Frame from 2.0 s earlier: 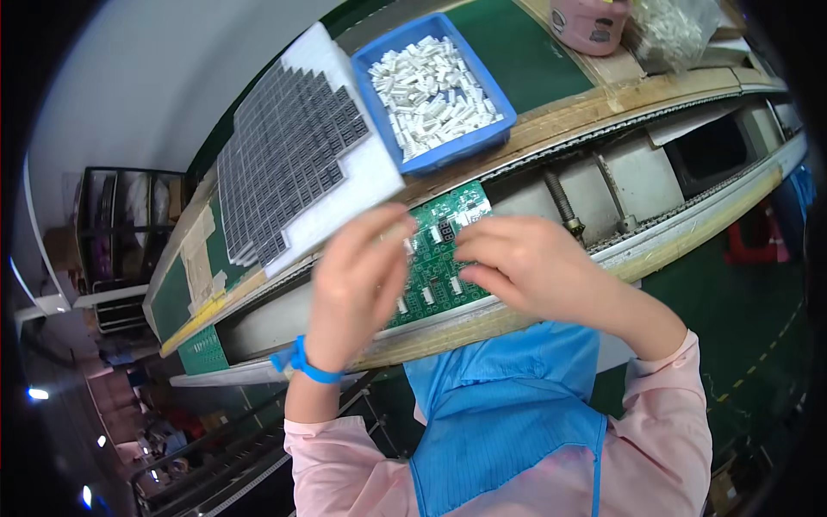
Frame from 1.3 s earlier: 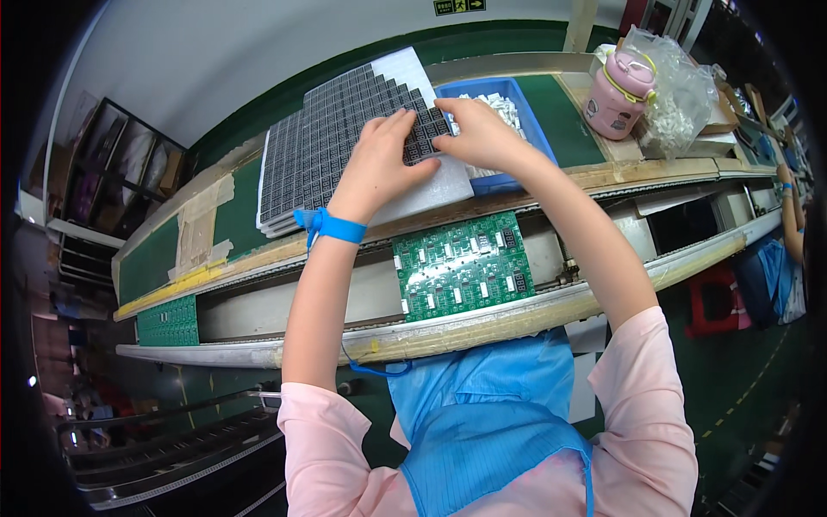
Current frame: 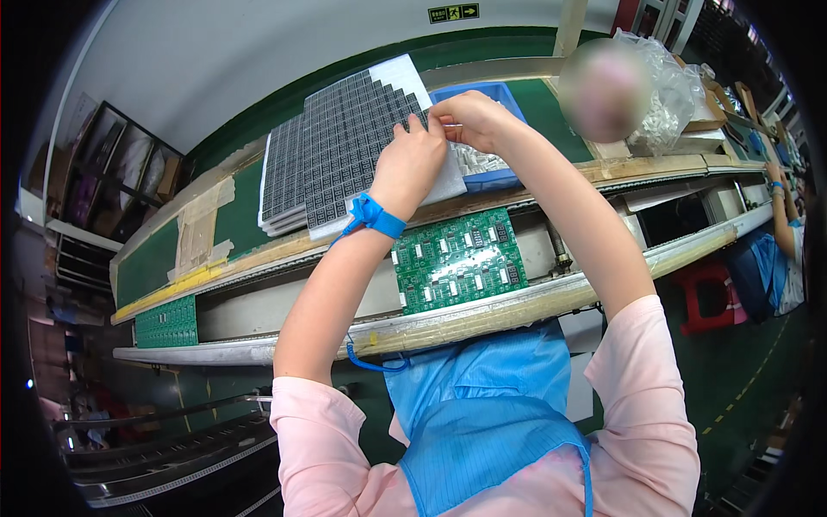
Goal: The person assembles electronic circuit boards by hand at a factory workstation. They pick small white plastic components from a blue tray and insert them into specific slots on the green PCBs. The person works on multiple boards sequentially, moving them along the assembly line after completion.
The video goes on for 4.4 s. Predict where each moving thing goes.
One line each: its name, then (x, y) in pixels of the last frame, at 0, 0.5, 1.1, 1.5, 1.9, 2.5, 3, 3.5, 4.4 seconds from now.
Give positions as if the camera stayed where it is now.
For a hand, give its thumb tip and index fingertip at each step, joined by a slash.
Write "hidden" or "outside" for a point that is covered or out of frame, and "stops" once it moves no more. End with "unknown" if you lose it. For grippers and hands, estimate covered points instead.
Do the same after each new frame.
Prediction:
black seven-segment display: hidden hidden hidden hidden (453, 85) (501, 282) stops
black seven-segment display: hidden hidden hidden hidden hidden (458, 233) (480, 241) hidden hidden
left hand: (419, 146)/(422, 117) (431, 135)/(424, 122) (426, 131)/(426, 117) (416, 123)/(423, 96) (425, 142)/(420, 105) (472, 245)/(483, 232) (474, 252)/(489, 228) (467, 259)/(479, 237) (462, 269)/(467, 248)
right hand: (427, 110)/(427, 113) (425, 111)/(425, 107) (436, 125)/(425, 108) (430, 119)/(428, 110) (447, 97)/(448, 80) (507, 293)/(506, 281) (511, 295)/(506, 280) (511, 295)/(506, 280) (504, 282)/(500, 268)

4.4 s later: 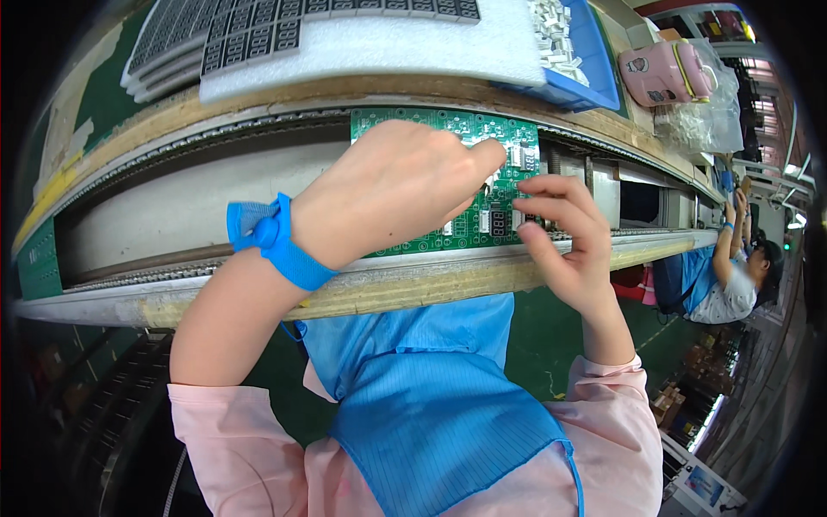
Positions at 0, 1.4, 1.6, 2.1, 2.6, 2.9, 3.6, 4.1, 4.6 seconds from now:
black seven-segment display: hidden (478, 184) (478, 181) (478, 181) (478, 181) (502, 168) (525, 188) (513, 218) (513, 220)
black seven-segment display: hidden hidden hidden hidden (496, 193) (499, 200) (506, 218) (483, 223) (490, 226)
left hand: (457, 192)/(476, 163) (449, 240)/(471, 223) (441, 242)/(461, 227) (446, 247)/(463, 227) (434, 203)/(476, 145) (462, 198)/(507, 137) (489, 236)/(512, 196) (478, 246)/(493, 217) (484, 252)/(493, 228)
right hand: (517, 229)/(519, 209) (519, 199)/(514, 191) (515, 202)/(512, 188) (512, 204)/(511, 191) (557, 193)/(560, 167) (521, 201)/(504, 177) (527, 216)/(527, 193) (501, 255)/(498, 205) (519, 241)/(524, 221)

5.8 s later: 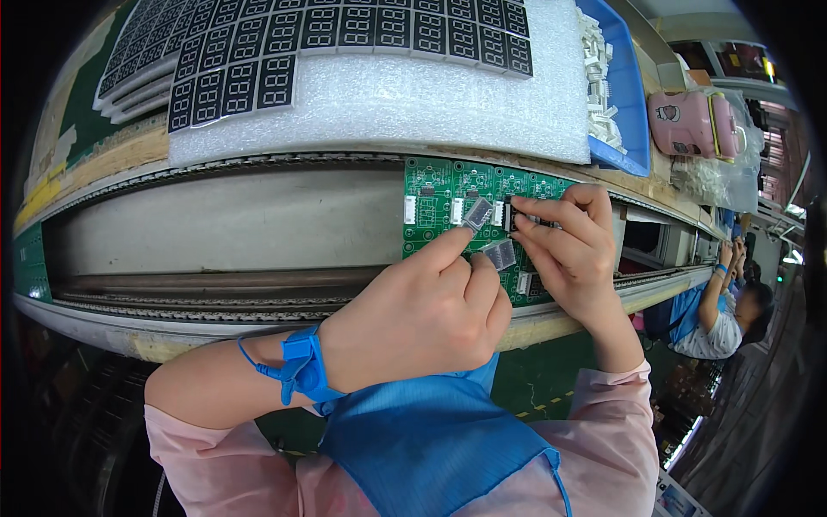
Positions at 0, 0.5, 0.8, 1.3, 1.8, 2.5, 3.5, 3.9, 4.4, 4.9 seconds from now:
black seven-segment display: (510, 216) (510, 215) (510, 214) (511, 215) (511, 214) (512, 215) (513, 216) (513, 216) (489, 208) (496, 209)
left hand: (464, 305)/(469, 288) (464, 305)/(470, 286) (466, 304)/(472, 285) (463, 306)/(472, 282) (461, 308)/(467, 290) (463, 310)/(465, 296) (453, 278)/(472, 262) (441, 253)/(472, 235) (435, 224)/(461, 209) (449, 228)/(471, 216)
right hand: (520, 236)/(525, 223) (525, 233)/(527, 223) (525, 232)/(527, 222) (528, 234)/(529, 220) (529, 234)/(530, 219) (526, 235)/(529, 220) (572, 249)/(577, 235) (560, 250)/(572, 221) (544, 259)/(545, 227) (537, 260)/(538, 231)

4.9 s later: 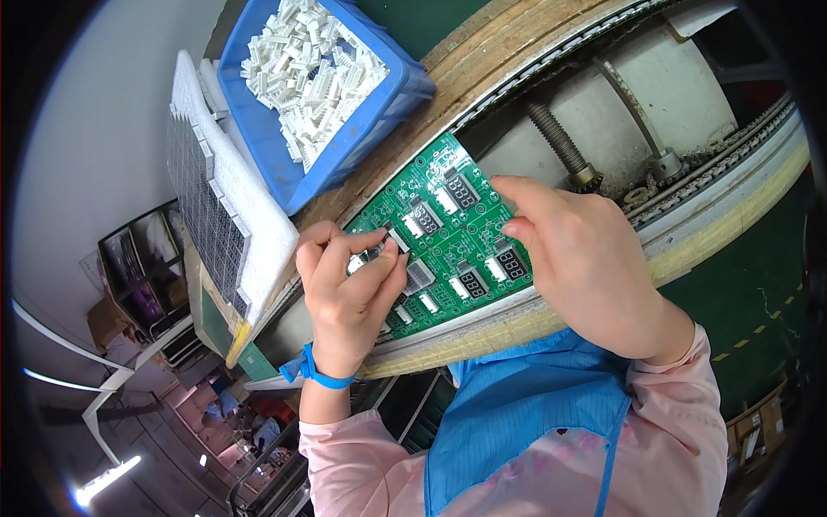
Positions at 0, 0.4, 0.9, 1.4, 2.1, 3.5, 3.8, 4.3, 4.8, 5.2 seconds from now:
black seven-segment display: (416, 275) (416, 275) (416, 275) (416, 275) (430, 281) (486, 273) (484, 269) (488, 283) (485, 283) (480, 283)
left hand: (398, 261)/(391, 250) (396, 259)/(391, 251) (389, 263)/(388, 250) (416, 299)/(403, 261) (429, 310)/(390, 281) (466, 353)/(471, 344) (462, 348)/(463, 337) (427, 316)/(416, 296) (424, 313)/(425, 288) (426, 312)/(423, 285)
right hand: (522, 227)/(500, 193) (520, 224)/(499, 191) (523, 225)/(503, 193) (472, 287)/(433, 272) (435, 257)/(435, 255) (501, 281)/(479, 278) (503, 282)/(481, 280) (500, 291)/(480, 290) (499, 287)/(474, 288) (496, 289)/(471, 286)

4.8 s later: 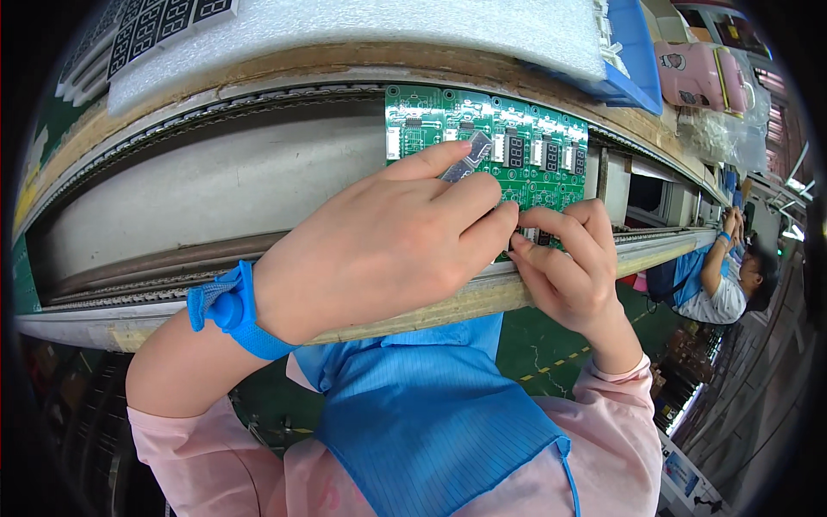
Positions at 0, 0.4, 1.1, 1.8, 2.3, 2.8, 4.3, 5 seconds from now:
left hand: (454, 247)/(499, 215) (447, 248)/(482, 213) (447, 248)/(481, 210) (447, 248)/(482, 210) (451, 248)/(485, 213) (441, 252)/(477, 213) (464, 158)/(488, 118) (469, 157)/(473, 126)
right hand: (520, 248)/(523, 238) (522, 248)/(523, 235) (527, 252)/(523, 235) (528, 251)/(521, 233) (517, 252)/(523, 235) (520, 255)/(520, 233) (496, 225)/(496, 207) (485, 255)/(489, 239)

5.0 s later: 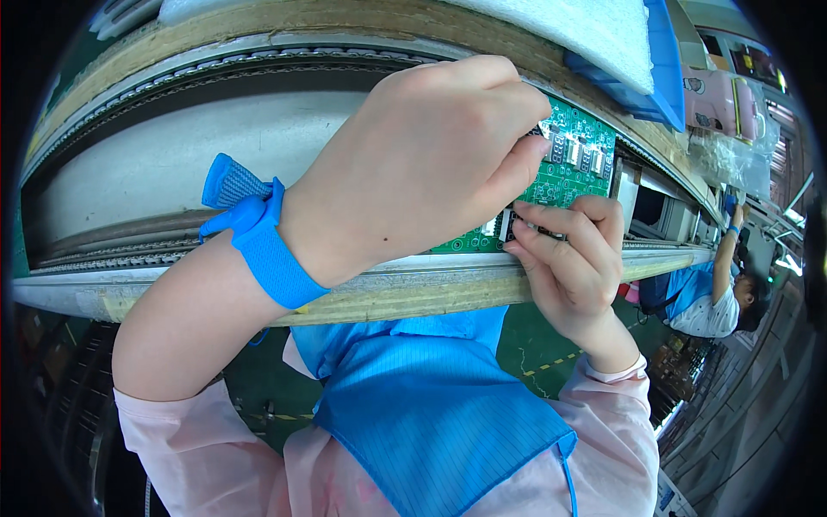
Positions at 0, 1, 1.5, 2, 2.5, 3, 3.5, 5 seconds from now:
black seven-segment display: (508, 225) (506, 226) (505, 221) (505, 223) (504, 222) (482, 230) (445, 221) (456, 217)
left hand: (519, 145)/(526, 116) (514, 143)/(514, 116) (510, 141)/(511, 113) (509, 150)/(506, 125) (495, 171)/(521, 143) (459, 243)/(495, 216) (435, 240)/(463, 228) (394, 138)/(439, 114)
right hand: (513, 246)/(521, 229) (513, 243)/(521, 231) (515, 244)/(523, 227) (516, 234)/(530, 232) (513, 262)/(530, 231) (544, 230)/(565, 216) (516, 244)/(542, 208) (525, 110)/(529, 104)

